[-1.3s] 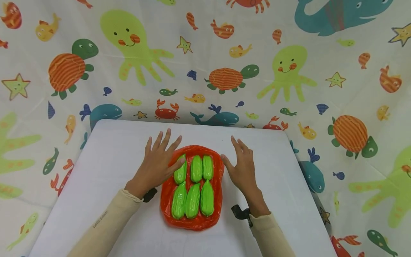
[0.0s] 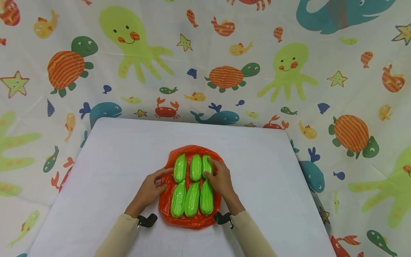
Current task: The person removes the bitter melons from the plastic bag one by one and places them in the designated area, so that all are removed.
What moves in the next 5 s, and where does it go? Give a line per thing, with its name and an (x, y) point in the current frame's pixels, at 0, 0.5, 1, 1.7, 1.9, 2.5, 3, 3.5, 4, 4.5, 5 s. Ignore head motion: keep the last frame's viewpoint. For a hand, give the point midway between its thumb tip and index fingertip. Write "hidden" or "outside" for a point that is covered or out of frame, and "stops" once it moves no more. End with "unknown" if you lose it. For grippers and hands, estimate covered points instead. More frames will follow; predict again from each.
green bitter melon: (207, 166) (207, 166) (209, 163) (217, 160) (221, 158) (233, 161) (233, 165) stops
right hand: (202, 165) (203, 165) (205, 164) (213, 162) (218, 161) (230, 163) (231, 166) (233, 165) (227, 161) (205, 165) (192, 167)

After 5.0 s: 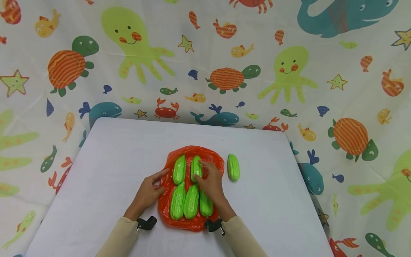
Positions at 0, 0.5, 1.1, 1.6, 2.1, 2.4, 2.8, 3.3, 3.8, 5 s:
green bitter melon: (196, 168) (197, 168) (203, 165) (213, 162) (229, 159) (236, 159) (245, 160) (250, 163) stops
right hand: (192, 168) (190, 169) (197, 168) (209, 164) (225, 161) (232, 161) (241, 162) (247, 165) (249, 167) (238, 171)

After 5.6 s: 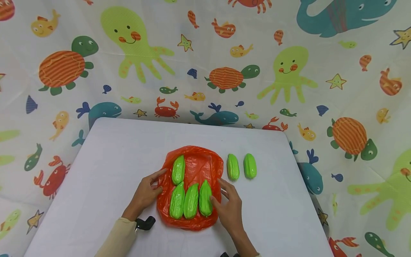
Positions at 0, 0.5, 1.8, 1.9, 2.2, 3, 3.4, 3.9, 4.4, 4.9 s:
green bitter melon: (205, 198) (206, 198) (223, 182) (227, 180) (239, 174) (262, 167) (266, 165) stops
right hand: (211, 188) (201, 198) (219, 183) (222, 181) (235, 176) (259, 168) (264, 166) (265, 166) (265, 165) (262, 160)

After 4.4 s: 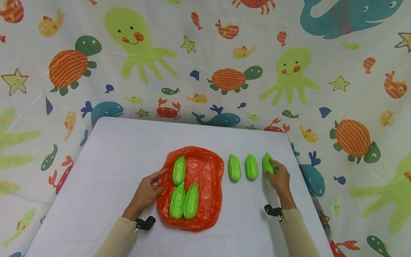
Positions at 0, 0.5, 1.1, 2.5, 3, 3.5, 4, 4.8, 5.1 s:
green bitter melon: (179, 170) (179, 170) (179, 170) (179, 170) (178, 169) (180, 168) (183, 172) (209, 179) (221, 188)
right hand: (267, 166) (264, 161) (236, 160) (177, 171) (173, 171) (174, 169) (177, 174) (205, 183) (216, 191)

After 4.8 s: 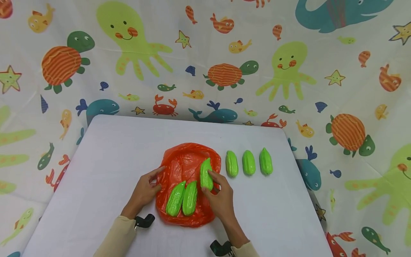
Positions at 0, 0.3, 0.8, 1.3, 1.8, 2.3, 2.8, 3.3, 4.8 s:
green bitter melon: (206, 175) (218, 184) (229, 194) (230, 196) stops
green bitter melon: (189, 198) (189, 198) (189, 198) (189, 198) (189, 198) (189, 198) (191, 197) (199, 194) (232, 190)
right hand: (202, 180) (213, 187) (225, 197) (228, 200) (219, 196) (193, 201) (185, 202) (194, 199) (228, 195)

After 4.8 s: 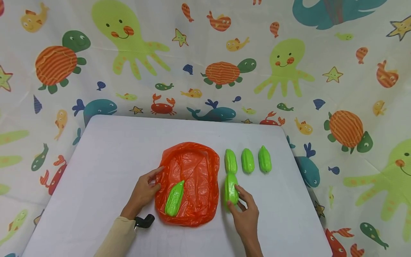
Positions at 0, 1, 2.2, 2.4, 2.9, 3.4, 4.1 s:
green bitter melon: (231, 188) (253, 191) stops
green bitter melon: (175, 198) (175, 198) (175, 198) (175, 198) (179, 196) (187, 190) (225, 180)
right hand: (227, 194) (251, 196) (196, 196) (180, 202) (170, 198) (181, 194) (222, 182)

